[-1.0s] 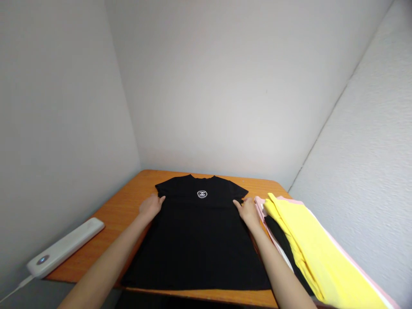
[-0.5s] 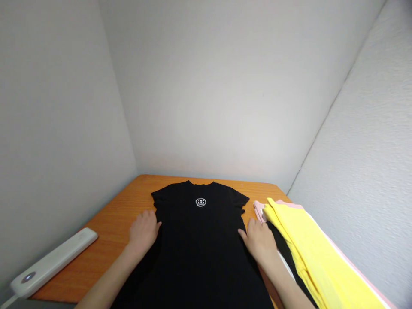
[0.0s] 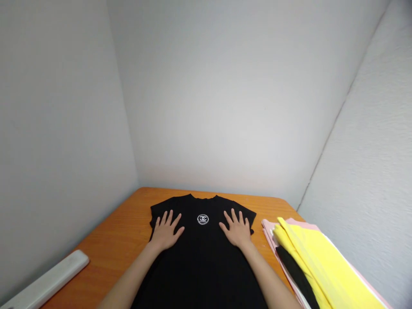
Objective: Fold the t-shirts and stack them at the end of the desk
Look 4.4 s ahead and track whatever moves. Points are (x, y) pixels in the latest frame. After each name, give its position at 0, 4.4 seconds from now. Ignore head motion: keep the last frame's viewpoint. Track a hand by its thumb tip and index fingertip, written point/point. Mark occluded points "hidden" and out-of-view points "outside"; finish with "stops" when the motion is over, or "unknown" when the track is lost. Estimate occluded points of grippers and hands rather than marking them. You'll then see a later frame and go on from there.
black t-shirt with white logo: (202, 256) (203, 289)
left hand: (184, 228)/(180, 215) outside
right hand: (221, 224)/(225, 213) (201, 220)/(205, 208)

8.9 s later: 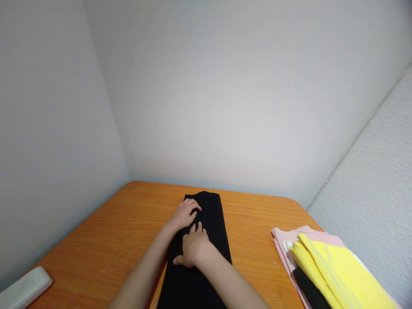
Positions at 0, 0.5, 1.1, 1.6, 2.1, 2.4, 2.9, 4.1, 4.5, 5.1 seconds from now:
black t-shirt with white logo: (205, 249) (204, 263) (204, 263) (204, 263) (204, 263) (204, 263) (204, 263) outside outside outside
left hand: (195, 214)/(201, 212) (204, 219)/(206, 211) (204, 224)/(210, 209) (205, 222)/(210, 206) (193, 206)/(198, 199) (182, 238)/(191, 219) (180, 248)/(193, 231) unknown
right hand: (171, 266)/(186, 233) (166, 279)/(167, 271) (180, 210)/(188, 202) (180, 210)/(188, 200) (208, 245)/(214, 224) (213, 254)/(218, 231) (214, 263)/(219, 237) unknown

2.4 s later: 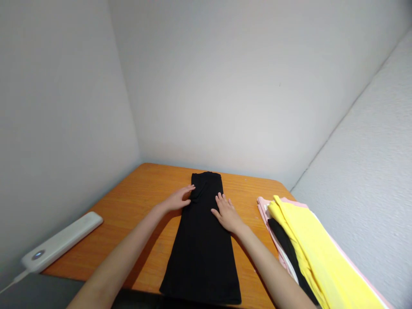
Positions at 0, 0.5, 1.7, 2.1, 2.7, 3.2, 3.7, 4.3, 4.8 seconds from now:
black t-shirt with white logo: (203, 236) (203, 236) (206, 265) (210, 248) (217, 254) (217, 254) (217, 254) (224, 264) (371, 263)
left hand: (190, 200)/(196, 188) (189, 205)/(198, 196) outside (193, 208)/(193, 214) (211, 224)/(212, 210) (208, 225)/(206, 210) (205, 246)/(197, 225) (203, 236)/(191, 236) (324, 226)/(293, 202)
right hand: (212, 210)/(216, 198) (213, 214)/(216, 201) outside (247, 232)/(243, 239) (215, 229)/(225, 212) unknown

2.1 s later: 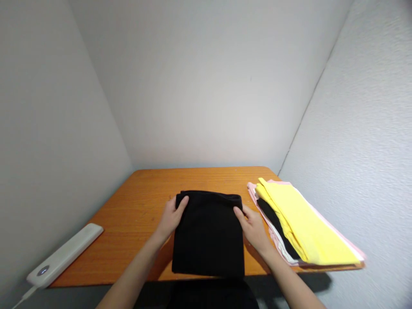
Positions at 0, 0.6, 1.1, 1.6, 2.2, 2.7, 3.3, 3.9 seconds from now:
black t-shirt with white logo: (209, 233) (212, 234) (212, 234) (212, 234) (220, 242) (320, 209) (306, 217) (308, 219)
left hand: (187, 200)/(188, 205) (206, 213)/(206, 201) (205, 215)/(202, 202) (203, 233)/(195, 217) (200, 224)/(191, 227) (288, 190)/(266, 177) (284, 202)/(270, 192) (264, 202)/(266, 217)
right hand: (235, 210)/(234, 218) (211, 217)/(218, 201) unknown

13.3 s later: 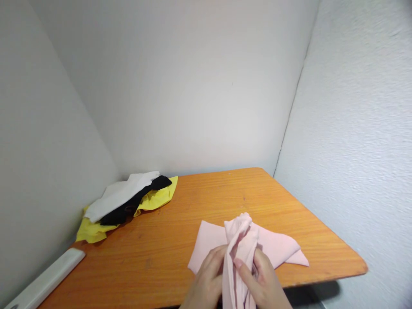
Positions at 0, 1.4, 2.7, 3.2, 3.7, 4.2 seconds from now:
pink t-shirt: (243, 253) hidden (215, 254) (218, 209) (222, 99) (175, 206)
loose pile of white, black and yellow shirts: (126, 203) (109, 207) (87, 216) stops
left hand: (235, 283)/(242, 260) (134, 190)/(137, 181) (189, 254)/(196, 260) (126, 150)/(140, 146) unknown

